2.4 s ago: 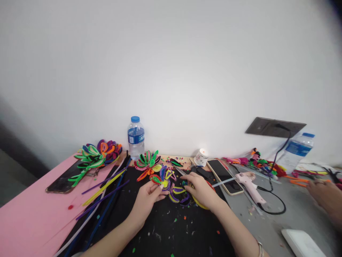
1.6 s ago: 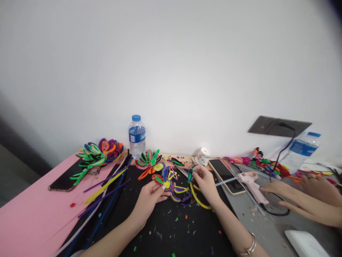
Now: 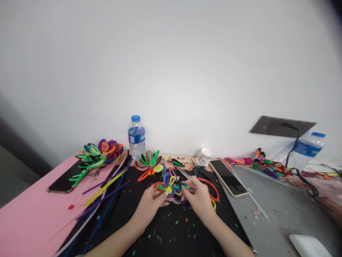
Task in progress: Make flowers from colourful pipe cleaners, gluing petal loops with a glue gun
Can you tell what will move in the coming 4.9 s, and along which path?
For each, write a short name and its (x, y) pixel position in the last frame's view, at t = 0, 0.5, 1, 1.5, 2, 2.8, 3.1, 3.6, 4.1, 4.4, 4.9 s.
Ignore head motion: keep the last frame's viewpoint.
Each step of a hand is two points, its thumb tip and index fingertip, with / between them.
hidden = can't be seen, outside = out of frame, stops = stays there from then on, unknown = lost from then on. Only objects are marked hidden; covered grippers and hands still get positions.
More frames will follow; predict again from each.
multicoloured pipe cleaner flower with yellow centre: (169, 187) (169, 188) (169, 188) (170, 189) (171, 190) (169, 188) (168, 187) (161, 179) stops
green and blue petal loop: (185, 186) (183, 188) (183, 187) (184, 191) (182, 196) (181, 193) (177, 190) (168, 181) stops
yellow and black petal loop: (180, 191) (180, 191) (180, 191) (180, 191) (180, 191) (180, 191) (180, 191) (180, 191) (180, 191) (179, 189) (186, 180)
left hand: (172, 191)/(170, 189) (173, 192)/(172, 191) (174, 193)/(173, 192) (174, 195)/(174, 193) (175, 195)/(175, 194) (173, 192)/(171, 192) (170, 188)/(167, 188) (164, 181)/(162, 181) (164, 181)/(162, 182) (163, 182)/(162, 183) (164, 183)/(162, 185)
right hand: (180, 185)/(184, 187) (180, 188)/(183, 190) (181, 188)/(182, 186) (180, 189)/(185, 199) (179, 192)/(180, 200) (180, 194)/(182, 200) (179, 195)/(181, 197) (177, 196)/(177, 200) (185, 186)/(182, 185) (184, 189)/(180, 190) (187, 178)/(189, 179)

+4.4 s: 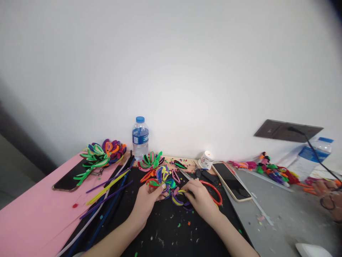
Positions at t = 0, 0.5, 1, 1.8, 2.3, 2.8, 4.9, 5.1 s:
multicoloured pipe cleaner flower with yellow centre: (164, 181) (165, 182) (165, 183) (174, 192) (174, 193) (174, 193) (171, 186) (171, 187)
green and blue petal loop: (171, 183) (172, 184) (173, 192) (184, 196) (186, 198) (186, 197) (178, 187) (177, 187)
yellow and black petal loop: (182, 192) (189, 182) (186, 184) (188, 185) stops
left hand: (167, 184)/(165, 185) (167, 185)/(165, 187) (168, 187)/(165, 187) (174, 191)/(175, 194) (174, 193)/(176, 197) (176, 194)/(177, 199) (170, 190)/(172, 191) (172, 192)/(172, 192)
right hand: (187, 191)/(183, 193) (191, 181)/(193, 182) (191, 184)/(187, 180) (183, 198)/(183, 199) (183, 196)/(181, 197) (184, 196)/(179, 195) (260, 192)/(254, 184) (293, 196)/(288, 199)

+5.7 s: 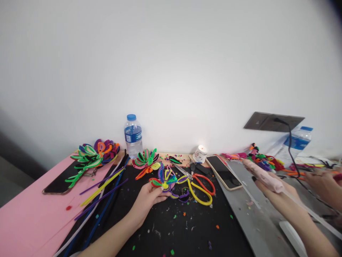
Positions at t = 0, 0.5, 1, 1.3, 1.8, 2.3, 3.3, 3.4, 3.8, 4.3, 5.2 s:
multicoloured pipe cleaner flower with yellow centre: (165, 181) (166, 181) (167, 182) (167, 181) (168, 182) (168, 183) (163, 178) (163, 178) (164, 178) (163, 178) (157, 175)
pink hot glue gun: (230, 191) (196, 187) (193, 189) (191, 190) (191, 190) (192, 192) (228, 175) (237, 175) (255, 182) (257, 188) (257, 191)
green and blue petal loop: (172, 180) (172, 179) (174, 181) (174, 180) (175, 181) (175, 181) (169, 174) (169, 175) (170, 176) (170, 175) (164, 169)
purple, pink and yellow petal loop: (174, 195) (174, 195) (174, 195) (174, 195) (174, 195) (174, 195) (174, 195) (174, 195) (174, 195) (174, 195) (175, 187)
left hand: (166, 185)/(167, 185) (167, 185)/(167, 185) (169, 186)/(169, 186) (169, 186)/(169, 186) (170, 187)/(169, 187) (169, 187)/(169, 186) (163, 182)/(164, 181) (163, 182)/(164, 182) (164, 182)/(165, 181) (164, 182)/(164, 182) (159, 178)/(158, 175)

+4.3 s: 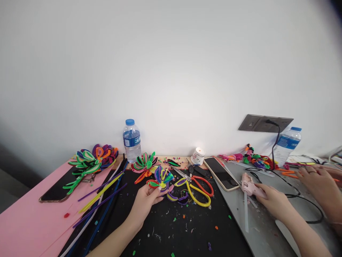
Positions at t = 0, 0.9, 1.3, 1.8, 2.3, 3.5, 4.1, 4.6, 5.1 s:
green and blue petal loop: (168, 178) (162, 172) (163, 174) (164, 176) (169, 182) (169, 180) (170, 182) stops
purple, pink and yellow petal loop: (172, 197) (173, 189) (171, 181) (173, 185) (178, 182) (176, 189) stops
left hand: (162, 185)/(163, 185) (158, 181)/(157, 178) (159, 182)/(159, 179) (160, 183)/(158, 178) (164, 187)/(163, 178) (164, 189)/(164, 179) (165, 190)/(167, 184) stops
right hand: (258, 194)/(253, 187) (174, 192)/(174, 195) (177, 184)/(172, 182) (178, 182)/(177, 182) (175, 184)/(178, 190) (174, 188)/(176, 194) stops

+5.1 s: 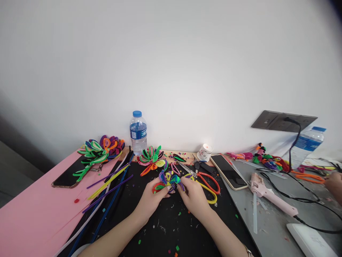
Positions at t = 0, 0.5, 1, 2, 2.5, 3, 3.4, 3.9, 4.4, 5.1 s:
right hand: (179, 185)/(181, 191) (179, 185)/(181, 192) (179, 186)/(181, 193) (178, 186)/(179, 190) (179, 186)/(176, 183) (179, 188)/(179, 192) stops

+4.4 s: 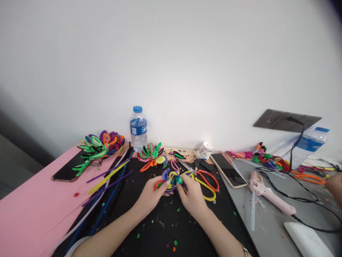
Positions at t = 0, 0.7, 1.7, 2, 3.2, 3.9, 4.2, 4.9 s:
green and blue petal loop: (178, 180) (178, 179) (176, 176) (176, 174) (178, 173) (179, 175) stops
left hand: (172, 180)/(175, 180) (171, 178)/(173, 182) (168, 176)/(169, 173) (168, 176)/(168, 173) (172, 180)/(172, 186) (172, 180)/(170, 192) stops

